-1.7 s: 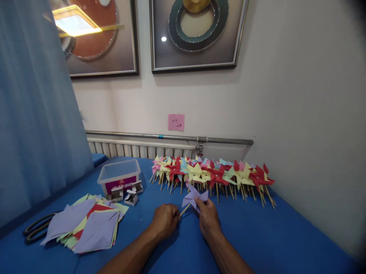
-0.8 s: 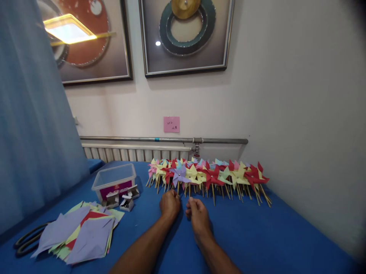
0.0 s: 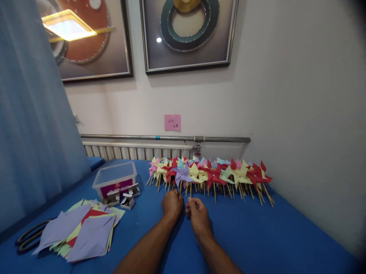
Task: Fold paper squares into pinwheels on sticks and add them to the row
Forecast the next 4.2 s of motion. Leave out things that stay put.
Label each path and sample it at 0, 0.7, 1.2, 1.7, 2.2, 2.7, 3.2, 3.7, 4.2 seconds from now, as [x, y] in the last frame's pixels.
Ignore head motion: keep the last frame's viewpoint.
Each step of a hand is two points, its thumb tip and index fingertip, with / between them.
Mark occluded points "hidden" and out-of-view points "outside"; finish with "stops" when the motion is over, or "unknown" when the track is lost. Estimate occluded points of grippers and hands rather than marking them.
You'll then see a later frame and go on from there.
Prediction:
purple pinwheel paper: [93, 237] [93, 237] [93, 237] [100, 231] [98, 228] [103, 222] [180, 206] stops
left hand: [179, 196]/[179, 197] [179, 208]/[179, 214] [132, 228]/[133, 230] [94, 236]/[95, 234] [96, 235]/[98, 231] [105, 208]/[108, 208] [175, 196]/[177, 201] [173, 199]/[174, 203] [175, 201]/[170, 206]
right hand: [188, 196]/[188, 203] [178, 205]/[183, 219] [173, 209]/[181, 224] [174, 208]/[182, 223] [175, 208]/[182, 222] [171, 208]/[176, 221] [182, 202]/[177, 198] [180, 200]/[176, 199] [180, 201]/[178, 201]

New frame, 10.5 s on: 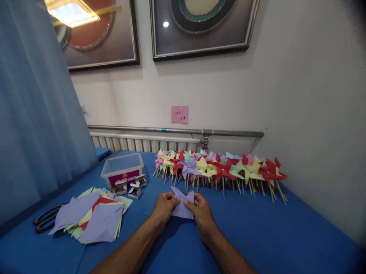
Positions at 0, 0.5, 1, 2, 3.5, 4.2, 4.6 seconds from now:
purple pinwheel paper: [183, 204] [184, 205] [183, 205] [180, 201] [176, 196] [178, 197] [180, 202]
right hand: [183, 198]/[187, 194] [183, 200]/[187, 196] [182, 199]/[186, 195] [182, 197]/[183, 194] [177, 206]/[177, 204] [180, 199]/[186, 205] [180, 199]/[182, 197]

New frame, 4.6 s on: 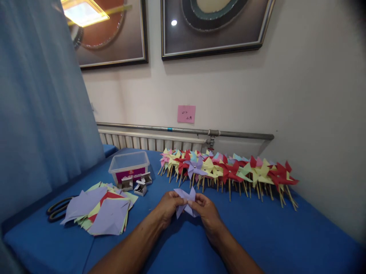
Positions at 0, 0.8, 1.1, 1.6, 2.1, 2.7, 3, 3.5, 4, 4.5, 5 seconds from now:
purple pinwheel paper: [186, 202] [181, 194] [184, 197] [185, 198] [187, 199] [187, 199] [189, 201] [193, 197] stops
left hand: [188, 202]/[187, 202] [185, 194]/[179, 196] [186, 200]/[186, 198] [189, 200]/[186, 201] [189, 201]/[189, 201] [191, 201]/[188, 202] [187, 198]/[184, 200] [136, 180]/[138, 182] unknown
right hand: [187, 199]/[188, 196] [187, 200]/[187, 205] [187, 199]/[191, 208] [190, 201]/[192, 205] [190, 200]/[195, 202] [187, 198]/[186, 196] [188, 198]/[185, 196] [192, 195]/[191, 194] stops

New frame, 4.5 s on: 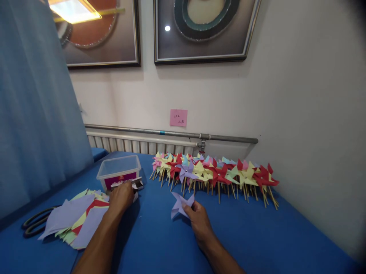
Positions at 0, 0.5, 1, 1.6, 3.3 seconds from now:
left hand: [130, 188]/[130, 188] [161, 202]/[165, 205] [159, 207]/[164, 211] [171, 201]/[172, 204] [177, 206]/[176, 207]

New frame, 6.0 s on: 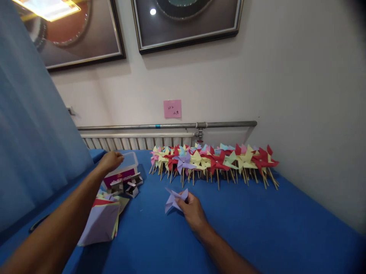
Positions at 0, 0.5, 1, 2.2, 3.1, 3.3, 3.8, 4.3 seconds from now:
purple pinwheel paper: [176, 200] [176, 200] [180, 195] [183, 193] stops
thin wooden stick: hidden hidden [143, 179] [170, 200] stops
right hand: [176, 198]/[177, 197] [176, 198]/[178, 199] [178, 194]/[180, 194] [180, 191]/[183, 190] [181, 191]/[184, 190] stops

